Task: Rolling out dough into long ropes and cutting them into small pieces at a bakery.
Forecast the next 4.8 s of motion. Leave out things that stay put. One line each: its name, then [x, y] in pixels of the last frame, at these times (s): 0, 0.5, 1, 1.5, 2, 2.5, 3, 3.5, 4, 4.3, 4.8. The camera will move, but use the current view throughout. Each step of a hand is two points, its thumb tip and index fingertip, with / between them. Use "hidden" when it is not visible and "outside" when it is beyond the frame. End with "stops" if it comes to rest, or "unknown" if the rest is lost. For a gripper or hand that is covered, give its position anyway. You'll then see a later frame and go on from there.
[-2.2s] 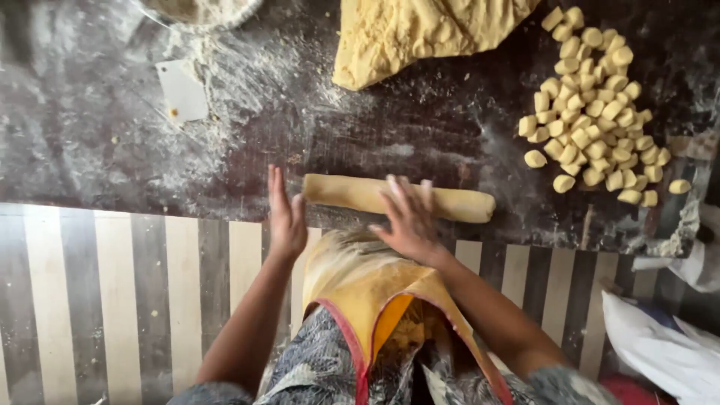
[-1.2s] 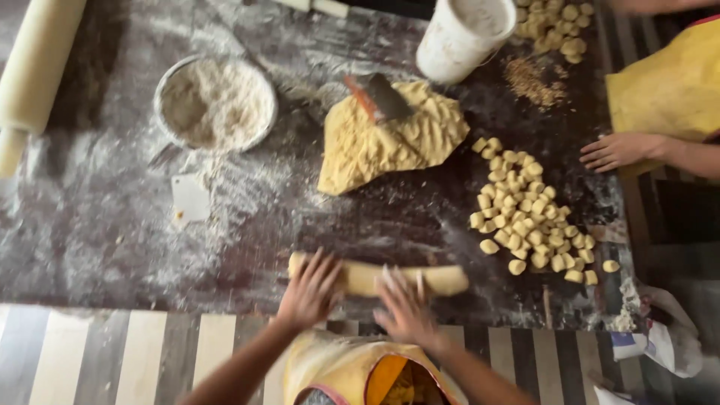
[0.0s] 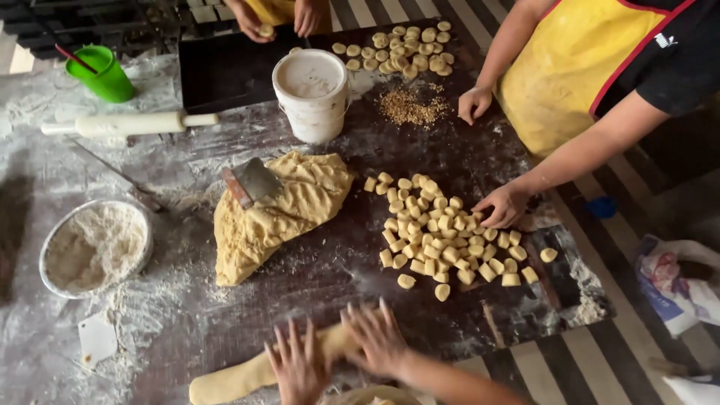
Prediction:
long dough rope: [281, 362] [292, 355] [289, 328] [283, 386] [284, 329] [289, 351] [273, 333] [266, 346] [311, 394] [285, 351] [331, 367]
left hand: [329, 349]/[305, 321] [311, 369]/[285, 334] [270, 304]/[241, 278] outside/[253, 383] [249, 323]/[223, 298] [237, 363]/[209, 330] [219, 361]/[200, 330] [249, 325]/[217, 297] outside/[271, 389] [321, 348]/[291, 314] [341, 381]/[317, 352]
right hand: [346, 353]/[347, 311] [347, 368]/[341, 336] [301, 308]/[311, 271] outside/[278, 392] [283, 319]/[294, 285] [299, 350]/[307, 311] [300, 351]/[304, 310] [304, 325]/[314, 286] [427, 140]/[417, 114] [392, 215]/[388, 186] [399, 381]/[386, 350]

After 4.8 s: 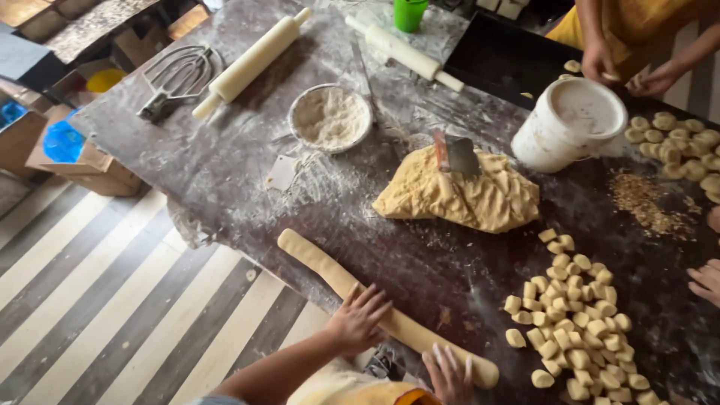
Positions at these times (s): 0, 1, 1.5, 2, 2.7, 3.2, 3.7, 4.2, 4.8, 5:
long dough rope: [386, 316] [340, 268] [351, 271] [357, 287] [360, 289] [361, 287] [358, 284] [350, 290] [340, 273] [353, 261]
white plastic dough scraper: [282, 172] [261, 130] [204, 156] [277, 149] [202, 169] [258, 155] [299, 127] [324, 144] [306, 149] [306, 149]
left hand: [385, 332]/[387, 297] [280, 162]/[266, 148] [204, 200]/[217, 194] [269, 170]/[276, 171] [190, 185]/[204, 184] [245, 168]/[254, 174] [298, 160]/[303, 157] [312, 163]/[312, 164] [288, 277]/[306, 260] [334, 259]/[342, 224]
right hand: [419, 380]/[431, 351] [329, 260]/[337, 242] [362, 266]/[371, 256] [363, 266]/[391, 262] [358, 277]/[386, 268] [364, 279]/[389, 270] [364, 275]/[388, 271] [361, 281]/[384, 276] [338, 294]/[358, 280] [344, 269]/[371, 252]

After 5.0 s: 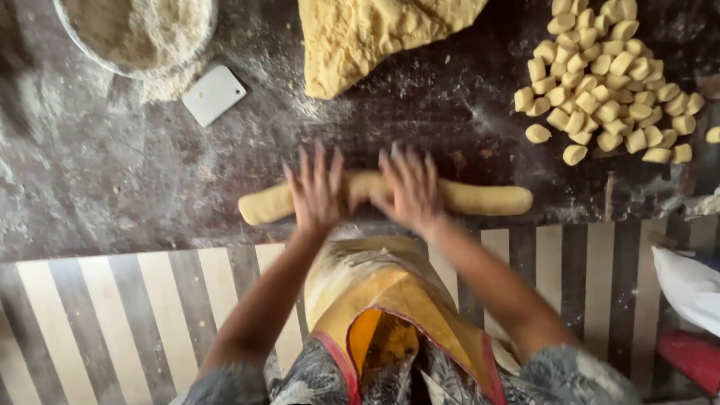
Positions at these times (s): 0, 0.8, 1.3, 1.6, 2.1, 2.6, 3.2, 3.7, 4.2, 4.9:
long dough rope: [385, 189] [385, 184] [387, 165] [387, 165] [387, 165] [387, 165] [387, 165] [387, 165] [406, 159] [385, 206]
left hand: [356, 189]/[333, 149] [332, 195]/[309, 159] [286, 216]/[259, 195] [263, 240]/[240, 224] [255, 234]/[235, 216] [227, 206]/[210, 188] [225, 275]/[207, 265] [239, 178]/[237, 165] [342, 213]/[330, 179] [390, 241]/[380, 206]
right hand: [373, 191]/[384, 153] [396, 184]/[398, 150] [314, 111]/[308, 72] [237, 67]/[233, 45] [316, 93]/[316, 107] [592, 279]/[587, 266] [607, 205]/[601, 196] [411, 152]/[413, 130] [444, 197]/[448, 163] [477, 237]/[481, 203]

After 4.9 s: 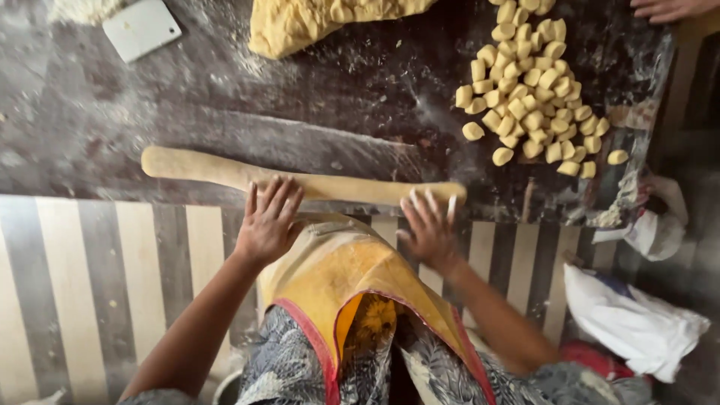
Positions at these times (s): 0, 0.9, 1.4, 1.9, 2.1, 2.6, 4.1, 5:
long dough rope: [304, 186] [321, 190] [324, 146] [260, 191] [256, 194] [293, 185] [249, 182] [229, 191]
left hand: [308, 224]/[302, 187] [310, 231]/[304, 193] [295, 116]/[259, 73] [106, 245]/[57, 227] [53, 253]/[9, 240] [219, 243]/[211, 215] [184, 233]/[162, 200] [166, 235]/[145, 204]
right hand: [395, 232]/[403, 199] [380, 232]/[376, 210] [371, 159]/[380, 117] [167, 240]/[148, 198] [135, 245]/[93, 212] [342, 220]/[348, 196] [249, 236]/[235, 202] [325, 197]/[332, 160]

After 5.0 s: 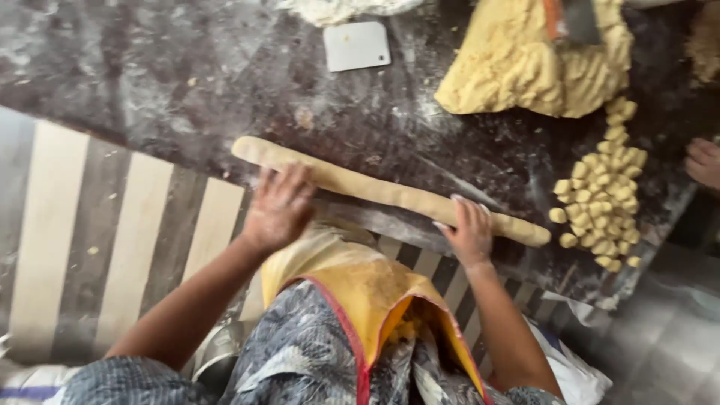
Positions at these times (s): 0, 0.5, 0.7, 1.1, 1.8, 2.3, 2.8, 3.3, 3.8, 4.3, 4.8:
long dough rope: [391, 195] [405, 155] [402, 167] [377, 207] [368, 185] [397, 192] [401, 202] [409, 197] [417, 215] [430, 219] [402, 167]
left hand: [314, 210]/[315, 178] [442, 147]/[431, 104] [420, 173]/[415, 130] [420, 255]/[424, 230] [425, 247]/[430, 209] [484, 207]/[491, 170] [475, 247]/[480, 211] [440, 242]/[462, 213] [398, 224]/[409, 198] [325, 201]/[332, 166] [315, 57]/outside
right hand: [433, 222]/[453, 194] [483, 167]/[508, 140] [443, 193]/[464, 157] [468, 257]/[483, 232] [466, 280]/[477, 248] [552, 213]/[585, 187] [606, 193]/[631, 175] [484, 253]/[496, 226] [443, 247]/[461, 215] [388, 217]/[407, 184] [341, 99]/[372, 62]

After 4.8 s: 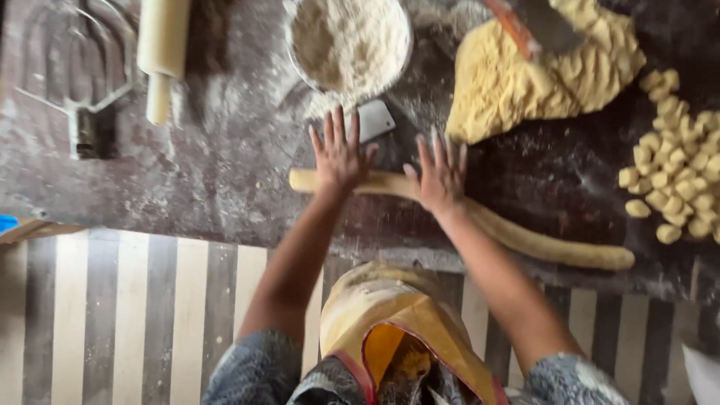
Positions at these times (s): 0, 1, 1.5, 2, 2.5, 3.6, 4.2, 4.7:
long dough rope: [464, 209] [434, 208] [460, 250] [453, 261] [446, 241] [462, 258] [461, 247] [456, 236]
left hand: [376, 152]/[353, 117] [351, 224]/[344, 185] [357, 180]/[342, 139] [371, 253]/[367, 214] [338, 246]/[336, 216] [377, 218]/[374, 174] [371, 266]/[383, 245] [369, 215]/[358, 183]
right hand: [401, 173]/[417, 141] [370, 239]/[372, 205] [368, 181]/[388, 149] [374, 249]/[383, 221] [361, 238]/[363, 208] [404, 208]/[418, 183] [415, 260]/[427, 237] [421, 252]/[427, 221]

